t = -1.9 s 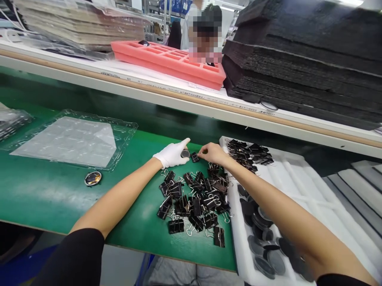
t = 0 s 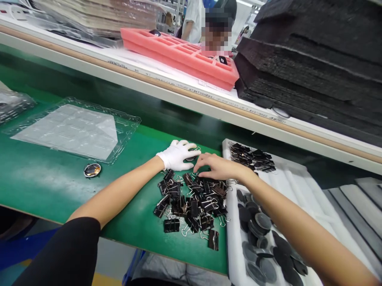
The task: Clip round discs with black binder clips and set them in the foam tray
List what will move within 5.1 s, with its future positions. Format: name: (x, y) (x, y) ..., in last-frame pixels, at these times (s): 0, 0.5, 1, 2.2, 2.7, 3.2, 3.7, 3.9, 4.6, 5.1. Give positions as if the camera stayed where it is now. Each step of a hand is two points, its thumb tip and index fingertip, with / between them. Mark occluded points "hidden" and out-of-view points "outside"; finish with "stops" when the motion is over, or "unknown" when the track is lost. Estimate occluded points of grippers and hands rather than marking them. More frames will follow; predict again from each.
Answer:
round part with grey disc: (188, 154) (185, 152) (192, 155) (197, 157) (193, 152) (194, 152) (193, 152) (193, 153) (192, 152) (197, 153)
black binder clip: (194, 156) (190, 154) (187, 153) (191, 156) (187, 151) (188, 151) (187, 151) (188, 152) (187, 151) (192, 154)
black binder clip: hidden (201, 159) (202, 160) (201, 159) (199, 152) (200, 153) (198, 153) (199, 154) (197, 152) (202, 153)
left hand: (194, 166)/(201, 152) (190, 160)/(189, 148) (190, 160)/(189, 151) (196, 162)/(194, 153) (189, 138)/(183, 150) (189, 140)/(183, 151) (188, 138)/(182, 151) (189, 141)/(184, 152) (189, 137)/(185, 150) (196, 149)/(194, 147)
right hand: (201, 175)/(197, 174) (206, 154)/(209, 161) (201, 134)/(200, 133) (203, 135)/(198, 139) (193, 157)/(193, 155) (195, 157)/(194, 153) stops

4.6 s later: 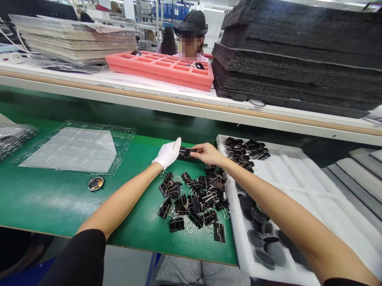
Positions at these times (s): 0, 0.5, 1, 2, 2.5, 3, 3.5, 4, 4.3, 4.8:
round part with grey disc: (187, 153) (191, 153) (252, 144) (263, 157) hidden hidden hidden hidden hidden hidden
black binder clip: (183, 153) (187, 154) (245, 143) (257, 156) (258, 160) hidden hidden hidden hidden hidden
black binder clip: (192, 152) (196, 152) (260, 145) (269, 158) (269, 161) hidden hidden hidden hidden hidden
round black and orange part: (95, 184) (95, 184) (95, 184) (95, 184) (95, 184) (97, 187) (148, 173) (176, 151) (183, 152) (181, 157)
dark grey round disc: hidden hidden hidden hidden hidden hidden hidden (247, 186) (239, 171) (184, 156)
left hand: (181, 139)/(180, 152) (189, 149)/(188, 148) (179, 136)/(182, 136) (184, 139)/(183, 139) (170, 147)/(171, 147) (112, 185)/(89, 175) (153, 177)/(148, 169) (184, 155)/(181, 149) (185, 151)/(186, 145) (184, 148)/(188, 145)
right hand: (190, 154)/(189, 154) (191, 155)/(189, 152) (247, 146)/(242, 140) (270, 161)/(273, 155) (275, 164)/(271, 159) unknown

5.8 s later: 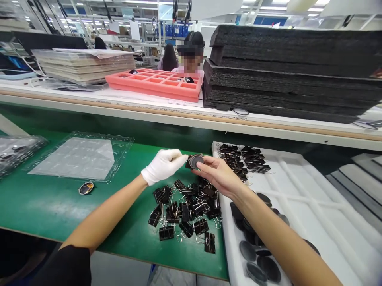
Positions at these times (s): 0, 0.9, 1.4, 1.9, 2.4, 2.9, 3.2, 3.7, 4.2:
round black and orange part: (196, 163) (204, 154) (202, 158) (210, 153) (201, 163) (198, 170) (207, 163) (206, 174) (209, 168)
dark grey round disc: (196, 161) (205, 153) (202, 156) (210, 152) (201, 163) (197, 169) (207, 162) (205, 173) (207, 167)
black binder clip: (189, 162) (190, 157) (194, 160) (210, 162) (203, 174) (202, 178) (211, 173) (214, 173) (213, 169)
black binder clip: hidden hidden hidden (176, 180) (188, 161) (191, 165) (190, 162) (196, 171) (197, 168)
left hand: (185, 156)/(175, 165) (184, 162)/(170, 168) (187, 163)/(175, 173) (182, 173)/(181, 176) (184, 156)/(177, 161) (189, 168)/(172, 170) (187, 162)/(171, 167) (192, 172)/(176, 175) (190, 172)/(184, 171)
right hand: (196, 164)/(194, 161) (204, 155)/(202, 153) (202, 159)/(198, 157) (210, 149)/(205, 153) (201, 160)/(193, 159) (196, 168)/(190, 172) (202, 164)/(201, 167) (202, 181)/(203, 179) (205, 173)/(203, 171)

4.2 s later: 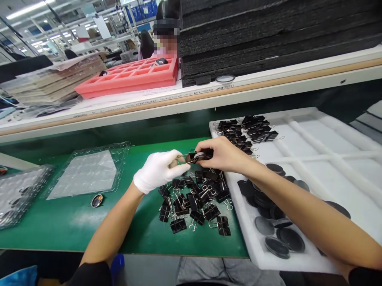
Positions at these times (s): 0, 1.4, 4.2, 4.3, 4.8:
round black and orange part: (202, 155) (276, 138) hidden hidden hidden
dark grey round disc: (202, 153) (276, 137) hidden hidden hidden
black binder clip: (208, 153) (286, 137) hidden hidden hidden
black binder clip: (192, 157) (269, 140) hidden hidden hidden
round black and orange part: (97, 200) hidden (181, 156) (179, 158) (190, 159)
left hand: (185, 164)/(179, 164) (170, 147)/(173, 150) (191, 159)/(183, 149) (191, 161)/(182, 149) (203, 163)/(192, 151)
right hand: (202, 160)/(198, 159) (281, 141)/(279, 135) (218, 152)/(219, 147) (208, 156)/(207, 148) (201, 157)/(204, 144)

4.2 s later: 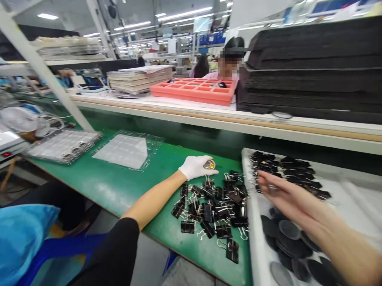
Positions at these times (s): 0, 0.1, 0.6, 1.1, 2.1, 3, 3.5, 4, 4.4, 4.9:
round black and orange part: (209, 164) (207, 166) (220, 171) (221, 174) (256, 171) (250, 183) (260, 168) (255, 169) (267, 167) (236, 184)
dark grey round disc: hidden hidden (233, 171) (225, 172) (257, 169) (251, 181) (262, 167) (256, 168) (268, 166) (238, 182)
black binder clip: hidden hidden hidden hidden (222, 187) (240, 175) (239, 173) (243, 173) (265, 178) (249, 189)
black binder clip: hidden hidden hidden hidden hidden hidden hidden hidden (219, 171) (238, 171)
left hand: (216, 172)/(211, 160) (215, 173)/(210, 160) (231, 179)/(222, 164) (229, 178)/(225, 169) (223, 182)/(209, 182) (235, 183)/(216, 178) (232, 178)/(216, 177) (238, 181)/(221, 182) (221, 163)/(220, 159) (237, 160)/(231, 166)
right hand: (253, 174)/(254, 171) (241, 174)/(241, 166) (234, 171)/(240, 161) (236, 184)/(227, 183) (256, 170)/(255, 168) (249, 186)/(244, 178) (260, 167)/(260, 166) (253, 170)/(253, 169) (268, 163)/(263, 165) (232, 184)/(228, 179)

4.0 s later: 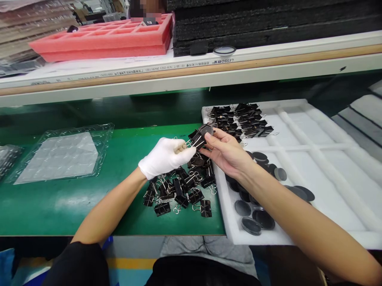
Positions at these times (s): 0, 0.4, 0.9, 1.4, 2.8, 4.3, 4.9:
round black and orange part: (206, 133) (218, 126) (191, 156) (176, 172) hidden (259, 135) hidden
dark grey round disc: (207, 131) (218, 124) (192, 153) (176, 170) hidden (260, 133) hidden
black binder clip: (198, 140) (218, 138) (203, 157) (190, 176) (170, 178) (267, 135) hidden
black binder clip: hidden (179, 145) (187, 143) (172, 155) (179, 171) (254, 136) hidden
left hand: (194, 150)/(178, 158) (178, 135)/(177, 131) (183, 130)/(181, 139) (168, 120)/(167, 142) (187, 133)/(179, 155) (163, 126)/(168, 136) (146, 138)/(148, 153)
right hand: (203, 135)/(206, 132) (216, 122)/(214, 124) (186, 159)/(182, 155) (175, 175)/(165, 166) (188, 176)/(167, 185) (264, 139)/(257, 131) (291, 129)/(278, 130)

